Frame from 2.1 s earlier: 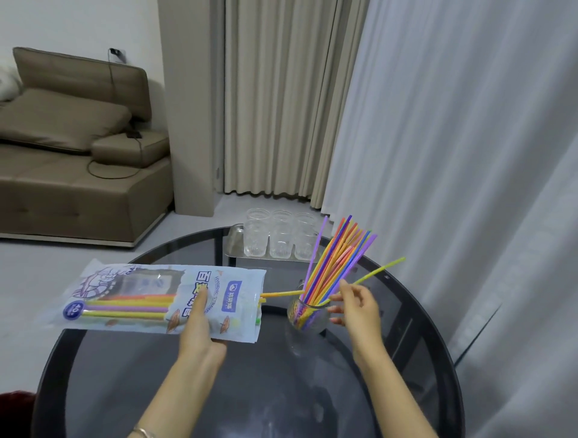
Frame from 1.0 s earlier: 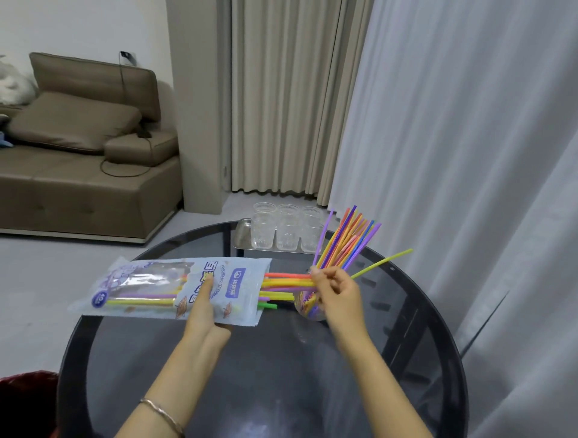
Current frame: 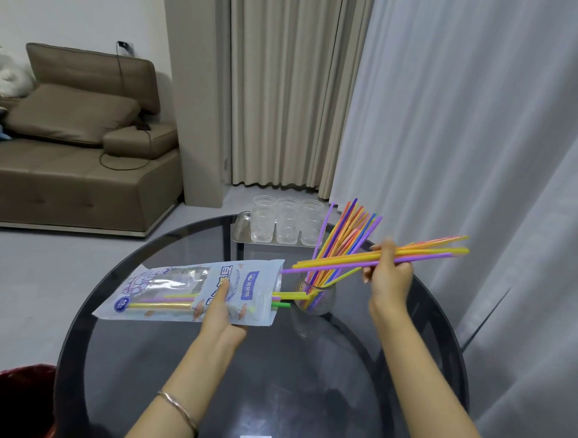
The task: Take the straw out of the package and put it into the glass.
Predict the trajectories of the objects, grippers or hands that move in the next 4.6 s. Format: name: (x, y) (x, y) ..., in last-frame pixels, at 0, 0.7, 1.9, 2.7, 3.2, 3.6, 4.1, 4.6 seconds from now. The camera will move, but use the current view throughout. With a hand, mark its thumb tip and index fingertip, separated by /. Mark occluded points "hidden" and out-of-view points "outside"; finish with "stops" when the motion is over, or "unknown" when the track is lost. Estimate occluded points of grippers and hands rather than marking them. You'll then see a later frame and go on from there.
light blue straw package: (192, 292) (201, 285) (195, 287) (188, 284) (181, 283) (187, 285) stops
bunch of orange, yellow and purple straws: (375, 258) (348, 233) hidden hidden hidden hidden hidden hidden
large bundle of multicolored straws: (340, 247) (340, 247) (340, 247) (322, 241) (326, 239) (330, 242) (325, 247) (323, 249)
bunch of yellow, green and purple straws: (274, 298) (275, 291) (274, 293) (262, 291) (256, 290) (263, 293) (263, 292) (271, 294)
left hand: (237, 275)/(236, 280) (239, 269)/(238, 273) (237, 269)/(236, 274) (224, 268)/(224, 268) (216, 267)/(217, 266) (223, 269)/(222, 270) (223, 268)/(223, 269) (230, 266)/(232, 267)
right hand: (386, 239)/(370, 250) (342, 219)/(343, 237) (359, 219)/(393, 212) (304, 250)/(308, 243) (309, 252)/(312, 243) (312, 256)/(317, 240) (308, 262)/(313, 248) (369, 271)/(372, 280)

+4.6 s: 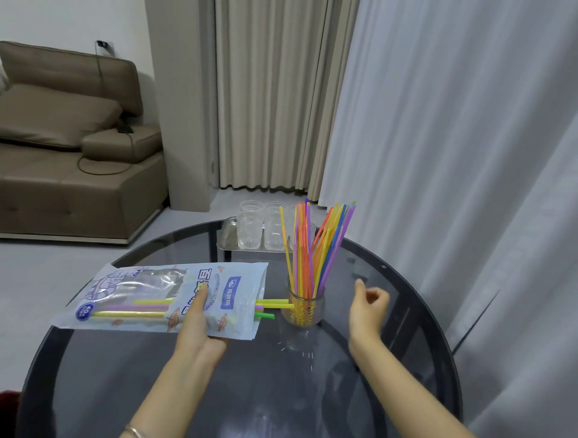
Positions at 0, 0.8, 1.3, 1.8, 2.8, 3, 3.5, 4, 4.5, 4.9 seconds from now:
light blue straw package: (167, 299) (148, 312) (158, 316) (176, 313) (171, 301) (170, 301) (196, 256) (146, 231) (158, 290) (165, 300)
bunch of yellow, green and purple straws: (257, 308) (265, 301) (303, 307) (351, 292) (317, 253) (313, 253) hidden hidden hidden hidden
bunch of pink, blue and yellow straws: hidden hidden hidden hidden (162, 317) (161, 317) (186, 267) (224, 313) (270, 305) (312, 301)
left hand: (213, 280)/(215, 281) (201, 288)/(202, 292) (208, 293)/(209, 299) (224, 292)/(225, 298) (220, 279)/(219, 282) (218, 279)/(218, 282) (251, 278)/(248, 283) (214, 260)/(209, 262) (209, 282)/(201, 287) (221, 288)/(218, 290)
right hand: (359, 280)/(362, 289) (319, 287)/(317, 295) (320, 279)/(307, 303) (341, 267)/(323, 288) (305, 241)/(315, 237) (309, 240)/(326, 230) (292, 309)/(270, 309) (256, 324)/(252, 332) (297, 292)/(295, 294) (328, 281)/(318, 292)

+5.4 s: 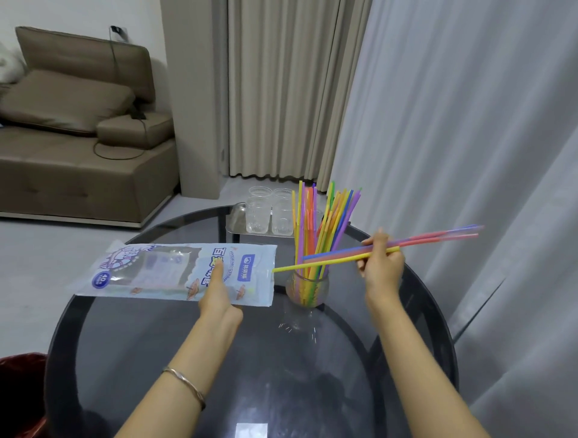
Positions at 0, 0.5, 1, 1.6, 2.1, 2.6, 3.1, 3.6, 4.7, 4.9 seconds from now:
light blue straw package: (181, 273) (183, 262) (186, 261) (189, 259) (197, 252) (235, 214) (151, 209) (140, 240) (189, 256) (197, 254)
bunch of pink, blue and yellow straws: (379, 247) (403, 195) (327, 220) hidden hidden hidden hidden hidden hidden hidden
pair of teal and pink straws: hidden hidden hidden hidden (179, 268) (222, 224) (219, 279) (257, 275) (379, 231) (343, 230)
left hand: (226, 259)/(225, 264) (230, 252)/(226, 255) (231, 250)/(228, 254) (225, 239)/(231, 246) (217, 258)/(233, 260) (257, 252)/(257, 244) (189, 229)/(197, 231) (179, 246)/(181, 243) (220, 254)/(219, 254) (226, 251)/(228, 252)
right hand: (380, 229)/(363, 244) (405, 174)/(390, 194) (309, 225)/(328, 237) (327, 210)/(343, 213) (285, 275)/(277, 282) (252, 303)/(236, 308) (255, 299)/(250, 302) (295, 276)/(296, 275) (384, 214)/(374, 227) (333, 221)/(333, 232)

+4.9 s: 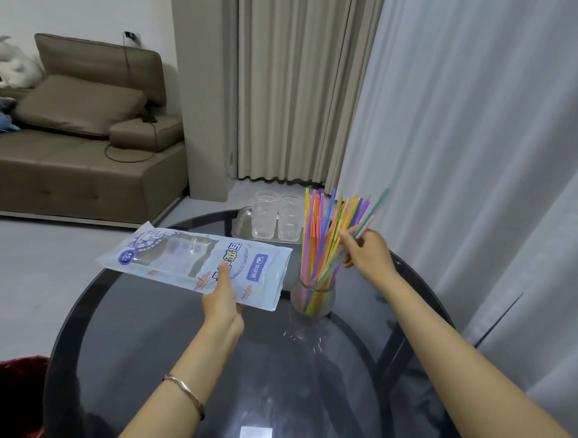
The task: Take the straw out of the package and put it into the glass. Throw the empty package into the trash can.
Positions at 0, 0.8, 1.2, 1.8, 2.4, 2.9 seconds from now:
light blue straw package: (199, 263) (211, 249) (269, 283) (198, 322) outside outside
pair of teal and pink straws: (350, 239) (332, 234) (332, 234) (332, 234) hidden hidden
left hand: (229, 259)/(230, 260) (220, 258)/(239, 255) (254, 283)/(264, 286) (174, 284)/(173, 247) outside outside
right hand: (340, 230)/(340, 241) (305, 264)/(302, 270) (290, 289)/(307, 250) (245, 293)/(250, 300) (42, 345)/(44, 342) (15, 372)/(22, 373)

